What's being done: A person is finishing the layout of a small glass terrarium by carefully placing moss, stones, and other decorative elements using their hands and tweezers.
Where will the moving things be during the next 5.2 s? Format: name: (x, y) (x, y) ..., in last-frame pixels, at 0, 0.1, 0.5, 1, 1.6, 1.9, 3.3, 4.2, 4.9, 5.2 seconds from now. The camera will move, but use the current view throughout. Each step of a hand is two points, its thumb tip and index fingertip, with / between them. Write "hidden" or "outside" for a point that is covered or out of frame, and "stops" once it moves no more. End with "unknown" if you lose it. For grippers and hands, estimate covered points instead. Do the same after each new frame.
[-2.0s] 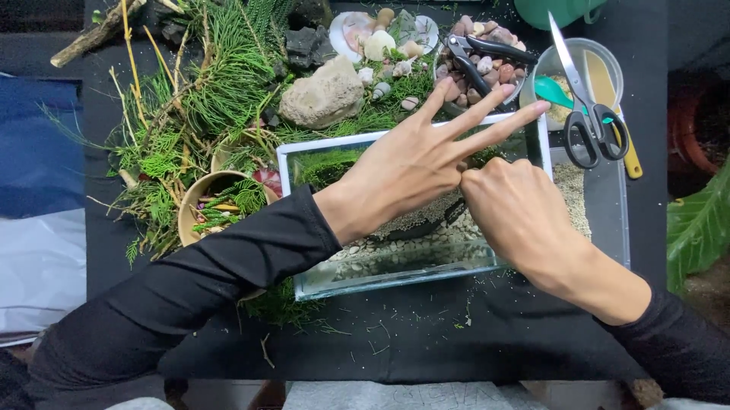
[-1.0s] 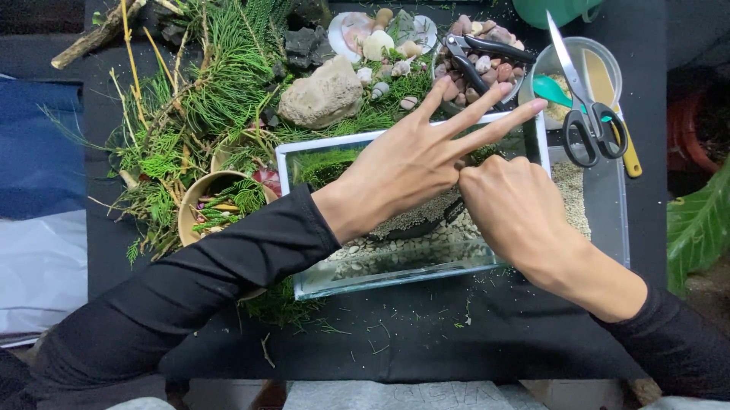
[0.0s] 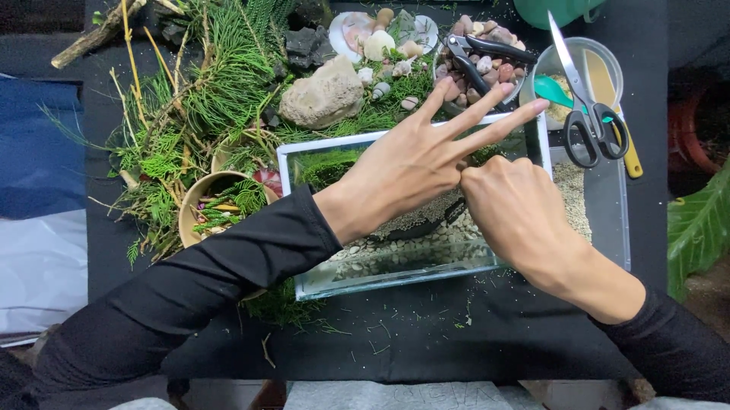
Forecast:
curved metal tweezers: hidden hidden hidden hidden (483, 206) (541, 219) hidden (606, 203) (642, 219) (642, 205)
left hand: (432, 144)/(465, 136) (432, 145)/(463, 137) (430, 142)/(474, 132) (432, 138)/(479, 133) (423, 142)/(418, 169) (440, 146)/(424, 174) (443, 147)/(448, 153) (439, 160)/(430, 187) (248, 128)/(250, 95) (208, 168)/(196, 146)
right hand: (495, 183)/(493, 203) (495, 184)/(493, 204) (491, 182)/(490, 200) (500, 189)/(492, 200) (519, 221)/(525, 237) (548, 227)/(551, 213) (530, 206)/(502, 218) (632, 228)/(613, 187) (622, 228)/(636, 225) (619, 204)/(618, 196)

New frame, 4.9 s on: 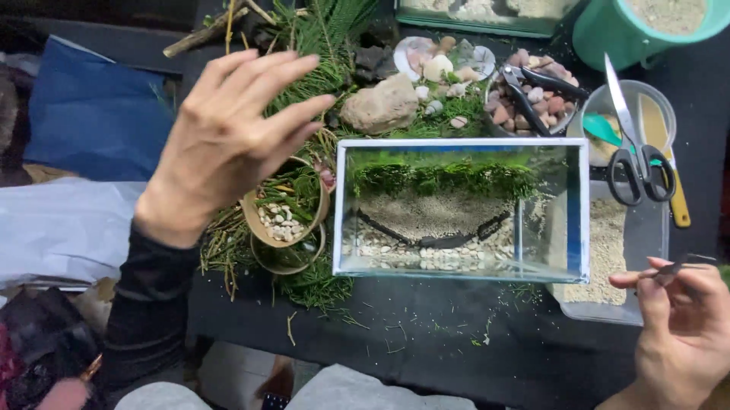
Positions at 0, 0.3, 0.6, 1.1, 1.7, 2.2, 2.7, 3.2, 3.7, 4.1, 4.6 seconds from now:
curved metal tweezers: (673, 269) (670, 255) (650, 253) (577, 251) (548, 246) (517, 220) (515, 214) (513, 213) (515, 212) (541, 203) (534, 66)
left hand: (320, 120)/(328, 92) (275, 149)/(269, 129) (255, 151)/(239, 140) (271, 180)/(251, 175) (249, 156)/(266, 154) (257, 144)/(273, 146) (254, 164)/(278, 157) (254, 167)/(279, 161) (265, 166)/(282, 165) (275, 142)/(290, 135) (465, 77)/(464, 85)
right hand: (651, 274)/(666, 273) (651, 251)/(651, 243) (636, 251)/(641, 235) (580, 254)/(585, 226) (559, 243)/(557, 225) (526, 228)/(524, 208) (519, 227)/(517, 205) (518, 222)/(515, 203) (518, 225)/(514, 203) (535, 215)/(540, 195) (508, 86)/(534, 71)

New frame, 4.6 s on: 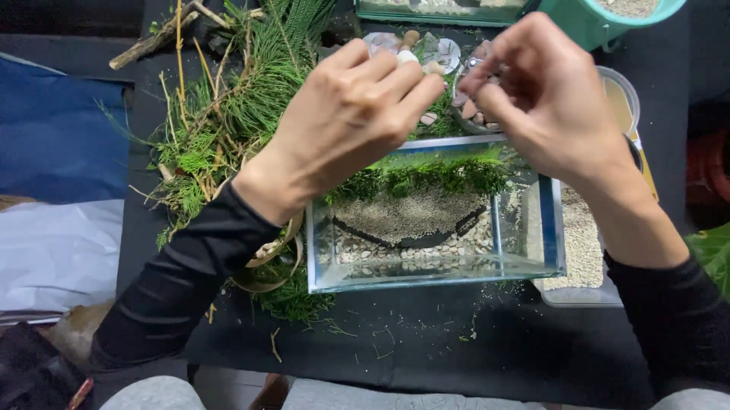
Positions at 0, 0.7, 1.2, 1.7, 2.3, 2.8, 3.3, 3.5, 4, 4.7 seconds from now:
curved metal tweezers: (477, 68) (484, 57) (516, 60) (496, 64) (509, 76) stops
black-handled scissors: (634, 154) (634, 154) (634, 154) (634, 154) (634, 154) (624, 117) (573, 143) (540, 141) (509, 148) (508, 146)
small green plant sprig: hidden (441, 80) (419, 84) hidden hidden hidden hidden hidden hidden hidden
left hand: (419, 79)/(419, 87) (432, 91)/(421, 92) (404, 87)/(404, 109) (407, 107)/(418, 107) (398, 107)/(412, 105) (405, 101)/(407, 110) (407, 97)/(401, 111) stops
right hand: (465, 83)/(488, 67) (435, 91)/(463, 84) (514, 66)/(514, 51) (498, 92)/(498, 71) (594, 137)/(623, 115) (595, 154)/(616, 133) (545, 240)/(542, 168) (509, 230)/(522, 180) (480, 220)/(484, 179) (485, 207)/(478, 177)

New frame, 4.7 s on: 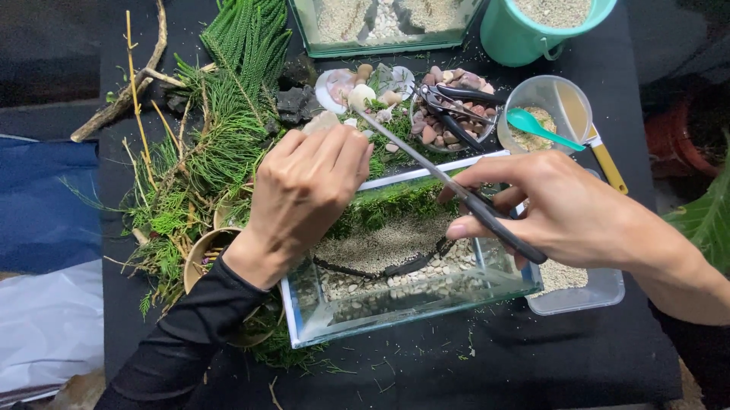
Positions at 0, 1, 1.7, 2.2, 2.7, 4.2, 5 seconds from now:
black-handled scissors: (454, 187) (558, 138) stops
right hand: (451, 237)/(443, 203) (547, 169)/(565, 131) (377, 148)/(377, 142) (382, 145)/(379, 142) (376, 149)/(366, 137) (373, 151)/(375, 146) (383, 142)/(375, 134)

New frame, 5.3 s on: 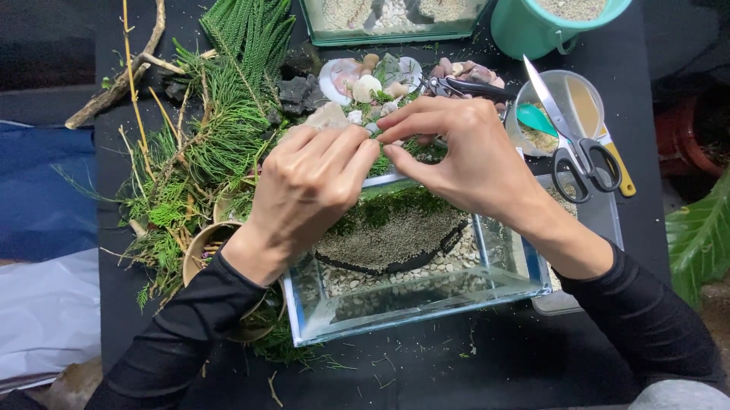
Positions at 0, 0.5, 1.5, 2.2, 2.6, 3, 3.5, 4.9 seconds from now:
curved metal tweezers: (436, 84) (436, 84) (436, 84) (436, 84) (446, 90) (454, 94) (494, 184) (519, 236)
small green plant sprig: (378, 139) (385, 140) (384, 136) (380, 180) (385, 173) (381, 174) (384, 173) (404, 189)
left hand: (369, 134)/(361, 153) (361, 132)/(356, 167) (379, 143)/(370, 132) (389, 189)/(370, 172) (381, 176)/(372, 168) (373, 168)/(367, 175) (371, 170)/(370, 173) (401, 197)/(391, 172)
right hand: (386, 150)/(381, 144) (395, 136)/(391, 133) (391, 141)/(382, 124) (380, 190)/(379, 174) (426, 123)/(422, 106) (461, 107)/(469, 96) (467, 200)/(461, 172) (523, 263)/(520, 231)

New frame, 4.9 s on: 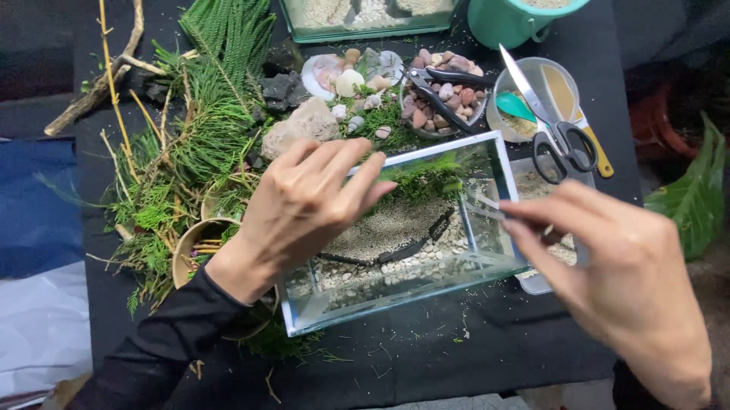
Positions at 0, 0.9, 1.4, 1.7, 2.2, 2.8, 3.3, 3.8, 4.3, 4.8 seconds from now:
curved metal tweezers: (502, 212) (456, 220) hidden hidden hidden hidden hidden hidden hidden hidden
left hand: (387, 182)/(376, 157) (402, 211)/(405, 209) (384, 216)/(402, 204) (381, 216)/(401, 205) (386, 217)/(403, 206) (382, 221)/(401, 210) stops
right hand: (508, 239)/(504, 208) (498, 245)/(488, 252) (484, 233)/(470, 239) (475, 219)/(464, 226) (467, 217)/(455, 223) (463, 219)/(452, 229) (461, 214)/(453, 226) (459, 211)/(453, 225) (462, 217)/(455, 226) (463, 218)/(455, 227)

